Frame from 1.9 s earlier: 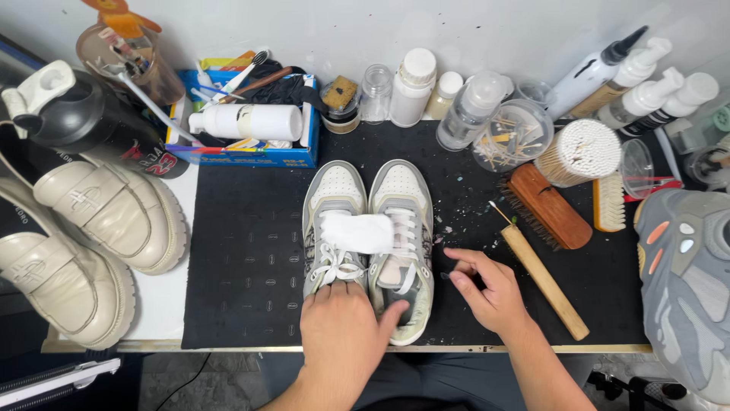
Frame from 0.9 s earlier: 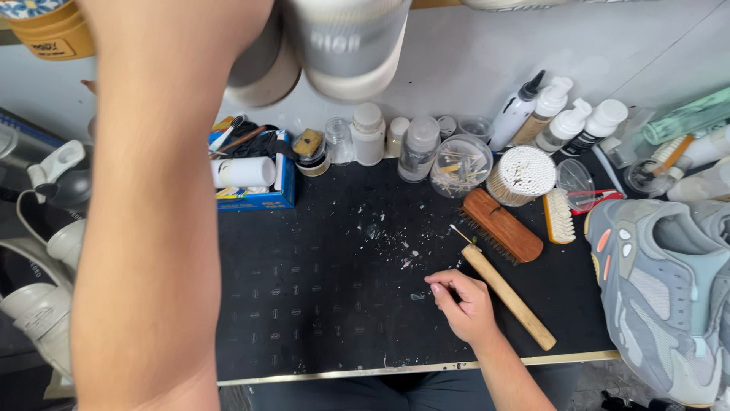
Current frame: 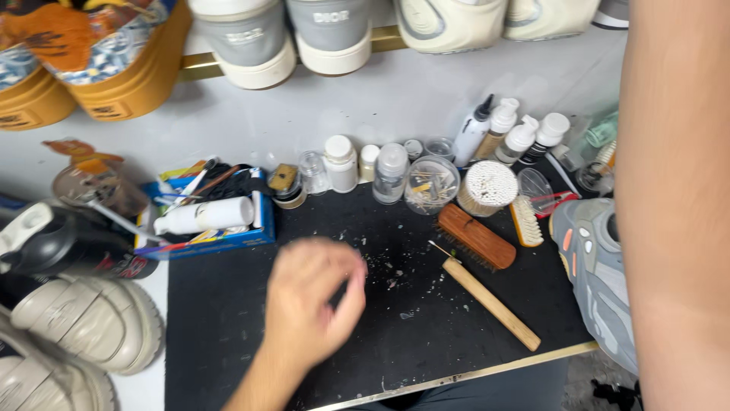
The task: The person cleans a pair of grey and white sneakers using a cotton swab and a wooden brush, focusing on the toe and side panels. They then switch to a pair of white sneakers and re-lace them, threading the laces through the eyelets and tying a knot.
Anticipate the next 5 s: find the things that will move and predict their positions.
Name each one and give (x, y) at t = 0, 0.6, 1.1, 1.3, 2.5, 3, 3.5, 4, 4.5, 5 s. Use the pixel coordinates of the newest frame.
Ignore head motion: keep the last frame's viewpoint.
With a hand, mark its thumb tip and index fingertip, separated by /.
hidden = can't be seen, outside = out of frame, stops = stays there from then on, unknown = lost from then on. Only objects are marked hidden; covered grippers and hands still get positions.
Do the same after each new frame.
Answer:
white running sneaker with pink toe mark: (451, 23) (470, 37) (412, 315) (358, 378) (381, 321) (390, 279) (381, 278) (363, 282) stops
white running sneaker with blue insole: (547, 17) (566, 36) (441, 208) (361, 288) (311, 338) (219, 335) (226, 322) stops
white shoelace: hidden hidden (431, 307) (377, 378) (388, 315) (400, 271) (387, 273) (378, 257) (405, 244) (355, 271)
left hand: (352, 274)/(348, 266) (283, 357)/(288, 353) (270, 307)/(295, 288) (242, 304)/(274, 277) (304, 321)/(275, 319) (209, 326)/(173, 321) (344, 289)/(338, 287) (232, 291)/(222, 290) (348, 279)/(340, 274) (192, 326)/(186, 308)
right hand: (526, 33)/(536, 20) (590, 102)/(617, 81) (514, 322)/(524, 297) (436, 355)/(437, 333) (387, 327)/(398, 287) (398, 284)/(417, 249) (399, 253)/(395, 232) (391, 245)/(393, 242) (437, 237)/(447, 222) (481, 245)/(484, 239)

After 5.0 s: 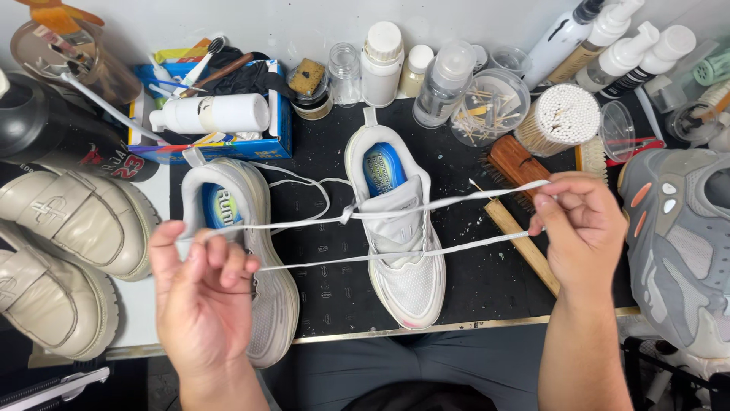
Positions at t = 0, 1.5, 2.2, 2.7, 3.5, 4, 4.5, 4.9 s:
white shoelace: (394, 211) (432, 256) (444, 252) (407, 250) (402, 243) stops
left hand: (195, 255)/(187, 234) (303, 234)/(307, 214) (403, 302)/(399, 295) (367, 290)/(376, 289) (379, 284)/(377, 282) (382, 279)/(378, 278) (382, 277)/(384, 282) (383, 280)/(378, 276)
right hand: (547, 196)/(555, 189) (571, 252)/(583, 227) (426, 359)/(396, 343) (406, 283)/(404, 264) (396, 275)/(392, 263) (393, 277)/(392, 265) (403, 272)/(392, 263) (403, 271)/(391, 262)

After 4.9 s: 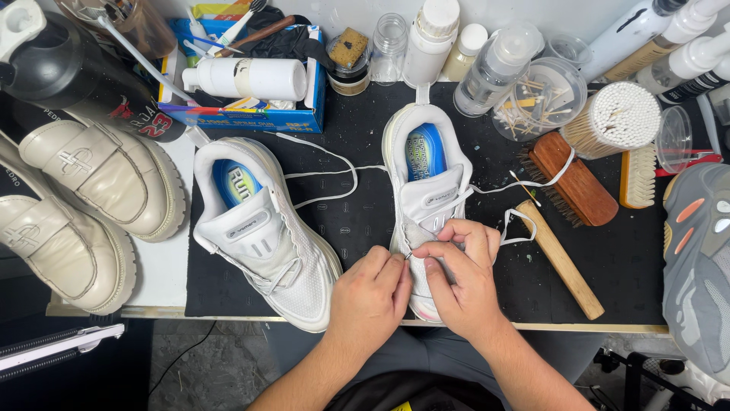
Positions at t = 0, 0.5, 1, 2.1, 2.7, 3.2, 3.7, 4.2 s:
white running sneaker with pink toe mark: (428, 205) (428, 209) (429, 209) (429, 211) (442, 211) stops
white shoelace: (431, 234) (421, 250) (419, 246) (476, 237) (472, 245) (463, 230) (461, 255) (456, 250)
left hand: (408, 270)/(403, 265) (402, 257)/(386, 255) (405, 259)/(409, 242) (412, 265)/(402, 246) (444, 250)/(444, 230) (425, 233)/(434, 215) (445, 264)/(455, 247) (446, 260)/(455, 239)
right hand: (429, 263)/(419, 252) (426, 257)/(419, 245) (422, 258)/(420, 245) (632, 189)/(634, 194) (515, 212)/(518, 201) (563, 168)/(566, 172) (476, 263)/(489, 245) (460, 263)/(463, 252)

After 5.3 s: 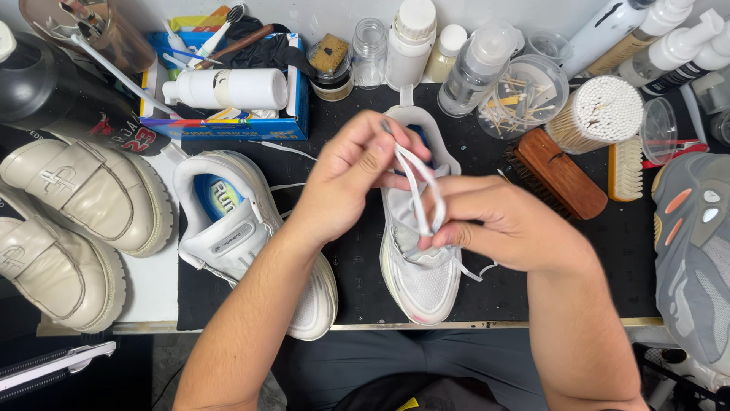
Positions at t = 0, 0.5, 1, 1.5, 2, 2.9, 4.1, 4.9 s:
white running sneaker with pink toe mark: (420, 223) (435, 221) (438, 223) (421, 229) (428, 258) (421, 247) (413, 239) (413, 240)
white shoelace: (422, 200) (454, 188) (442, 178) (403, 169) (416, 196) (438, 186) (438, 173) (413, 177)
left hand: (385, 136)/(405, 143) (441, 217)/(451, 184) (439, 207)/(443, 204) (388, 130)/(404, 136) (416, 152)/(423, 152) (436, 197)/(443, 195) (429, 184)/(423, 170) (422, 187)/(425, 179)
right hand: (436, 243)/(426, 242) (453, 195)/(445, 191) (439, 172)/(426, 169) (435, 182)/(398, 179) (424, 175)/(402, 198) (479, 148)/(453, 143) (457, 146)/(442, 151) (419, 203)/(421, 183)

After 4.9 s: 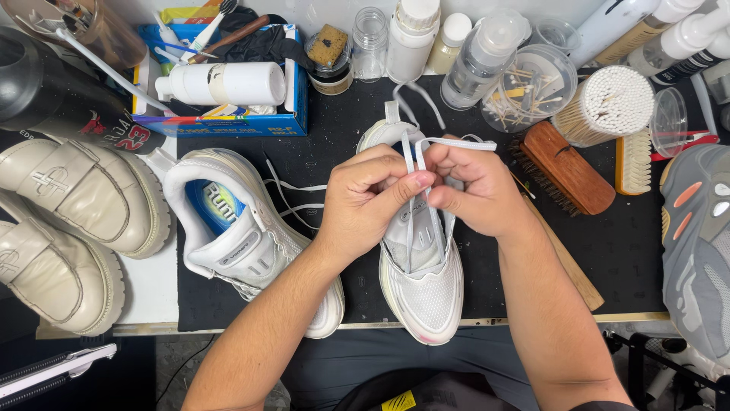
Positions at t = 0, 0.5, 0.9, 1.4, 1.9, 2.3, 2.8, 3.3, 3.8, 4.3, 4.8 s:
white running sneaker with pink toe mark: (416, 237) (412, 228) (416, 212) (416, 212) (416, 212) (416, 212) (416, 212) (416, 212) (423, 193) (422, 191) (423, 183)
white shoelace: (416, 171) (420, 165) (449, 178) (471, 222) (437, 242) (415, 244) (419, 250) (419, 248) (440, 228) (430, 227) (411, 219)
left hand: (426, 182)/(428, 174) (421, 167)/(422, 156) (438, 174)/(443, 155) (454, 209)/(448, 166) (234, 201)/(229, 189) (176, 210)/(146, 199) (396, 263)/(390, 245) (387, 258)/(379, 256) (409, 242)/(399, 243) (368, 252)/(362, 242) (288, 200)/(281, 189)
right hand: (422, 199)/(425, 178) (411, 199)/(420, 186) (442, 211)/(444, 158) (512, 219)/(456, 191) (630, 174)/(623, 165) (516, 236)/(537, 213) (448, 264)/(451, 251) (452, 251)/(456, 242) (472, 215)/(475, 210) (477, 217)/(483, 212) (519, 182)/(527, 175)

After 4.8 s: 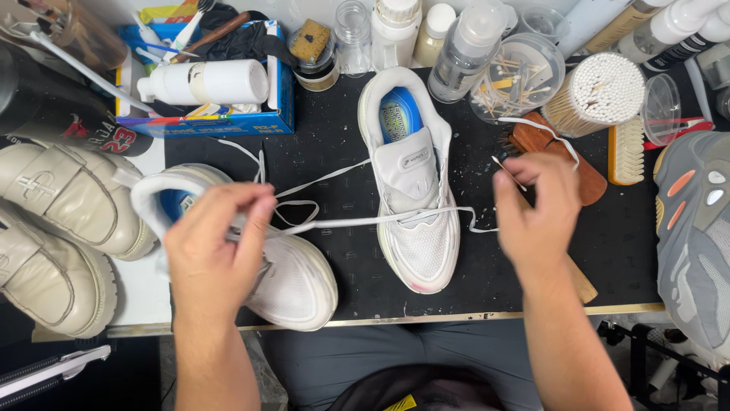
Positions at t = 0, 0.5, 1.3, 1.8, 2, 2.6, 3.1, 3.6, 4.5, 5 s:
white shoelace: (394, 218) (398, 221) (383, 229) (373, 286) (372, 302) (382, 239) (377, 230) (374, 230) (397, 220) (413, 202)
left hand: (269, 201)/(262, 191) (364, 247)/(357, 220) (69, 225)/(171, 197) (349, 230)/(372, 228) (365, 270)/(392, 264) (384, 242)/(382, 228) (381, 237)/(371, 217) (382, 230)/(371, 226) (411, 276)/(395, 273) (418, 296)/(407, 267)
right hand: (503, 178)/(510, 171) (419, 228)/(422, 208) (475, 235)/(474, 226) (402, 269)/(401, 242) (385, 273)/(390, 252) (403, 241)/(405, 237) (403, 228)/(403, 216) (395, 228)/(396, 217) (420, 199)/(423, 195) (539, 157)/(547, 155)

